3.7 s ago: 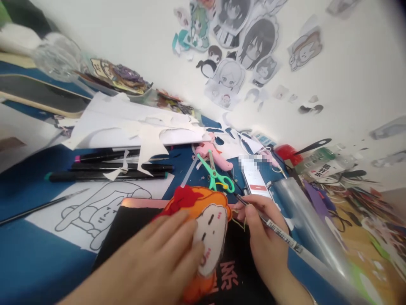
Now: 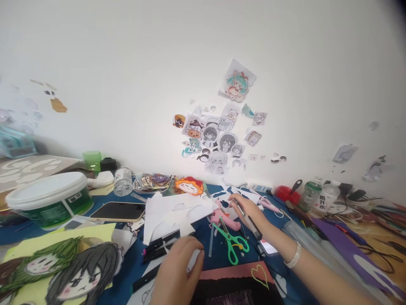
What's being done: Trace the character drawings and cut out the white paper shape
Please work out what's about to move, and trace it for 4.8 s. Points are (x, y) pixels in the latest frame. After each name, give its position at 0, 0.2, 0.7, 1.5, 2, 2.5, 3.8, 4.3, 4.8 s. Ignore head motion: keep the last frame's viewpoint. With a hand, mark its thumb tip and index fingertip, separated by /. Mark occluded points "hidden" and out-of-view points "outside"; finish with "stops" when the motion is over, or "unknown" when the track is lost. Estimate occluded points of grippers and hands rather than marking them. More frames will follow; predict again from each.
orange-haired character cutout: (189, 186) (189, 186) (189, 186) (188, 189) (176, 220) (177, 232) (183, 239) stops
black and clear pen: (232, 217) (222, 211) (193, 201) (202, 207) (221, 234) (207, 208) (192, 207) (196, 197) (198, 204)
white paper sheet: (178, 213) (179, 212) (174, 212) (171, 217) (170, 214) (182, 223) stops
left hand: (200, 250)/(202, 250) (176, 240)/(180, 217) (158, 236)/(174, 221) (164, 238)/(171, 239) (168, 235)/(181, 218) (170, 239)/(180, 233) (174, 249)/(182, 246) (175, 250)/(180, 250) (175, 250)/(181, 250)

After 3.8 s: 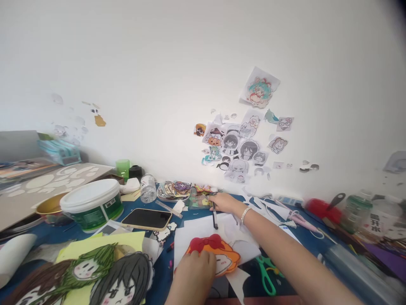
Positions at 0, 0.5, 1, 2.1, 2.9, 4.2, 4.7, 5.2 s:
orange-haired character cutout: (216, 255) (214, 255) (215, 255) (216, 256) (213, 261) (217, 267) (225, 276) (219, 276)
black and clear pen: (214, 217) (218, 206) (220, 214) (217, 206) (237, 241) (216, 210) (220, 213) (239, 192)
left hand: (202, 264)/(210, 262) (203, 266)/(208, 266) (203, 265)/(209, 265) (204, 266)/(209, 265) (220, 283)/(215, 258) (209, 259)/(209, 244) (214, 276)/(210, 243) (202, 243)/(196, 221)
right hand: (210, 211)/(211, 203) (212, 202)/(210, 200) (214, 208)/(212, 201) (214, 197)/(213, 198) (213, 228)/(212, 225) (212, 205)/(211, 198) (218, 205)/(214, 201) (223, 191)/(218, 193)

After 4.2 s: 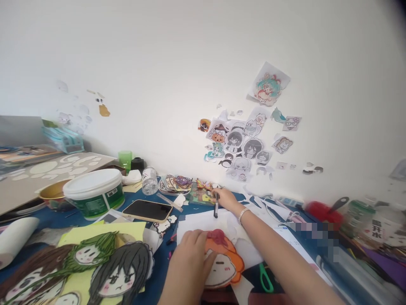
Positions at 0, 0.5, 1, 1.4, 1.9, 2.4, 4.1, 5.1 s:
orange-haired character cutout: (218, 260) (223, 269) (218, 269) stops
black and clear pen: (216, 206) (220, 209) (242, 189) (234, 221) (232, 213) (228, 221) (219, 205) (222, 207)
left hand: (209, 252)/(209, 238) (213, 270)/(210, 237) (202, 236)/(196, 215) (199, 226)/(186, 209) (196, 220)/(197, 216) (184, 215)/(183, 211) (182, 214)/(181, 207) (182, 213)/(180, 207)
right hand: (212, 201)/(212, 194) (219, 201)/(215, 197) (226, 187)/(220, 189) (213, 208)/(214, 211) (209, 203)/(205, 202) (220, 220)/(219, 215) (214, 201)/(215, 194) (221, 210)/(217, 198)

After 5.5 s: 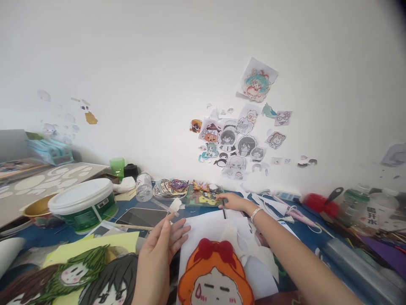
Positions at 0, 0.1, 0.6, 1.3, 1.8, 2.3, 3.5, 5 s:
black and clear pen: (223, 208) (224, 203) (211, 194) (214, 182) (262, 242) (259, 244) (257, 227) (260, 219)
left hand: (172, 221)/(173, 214) (172, 221)/(173, 214) (168, 220)/(171, 214) (172, 221)/(174, 215) (183, 223)/(185, 218) (189, 225)/(189, 217) (187, 224)/(189, 221) (196, 229)/(198, 227)
right hand: (220, 207)/(216, 201) (220, 199)/(217, 195) (216, 191)/(212, 189) (220, 183)/(219, 182) (268, 239)/(260, 230) (262, 236)/(257, 230) (265, 214)/(259, 210) (260, 213)/(259, 209)

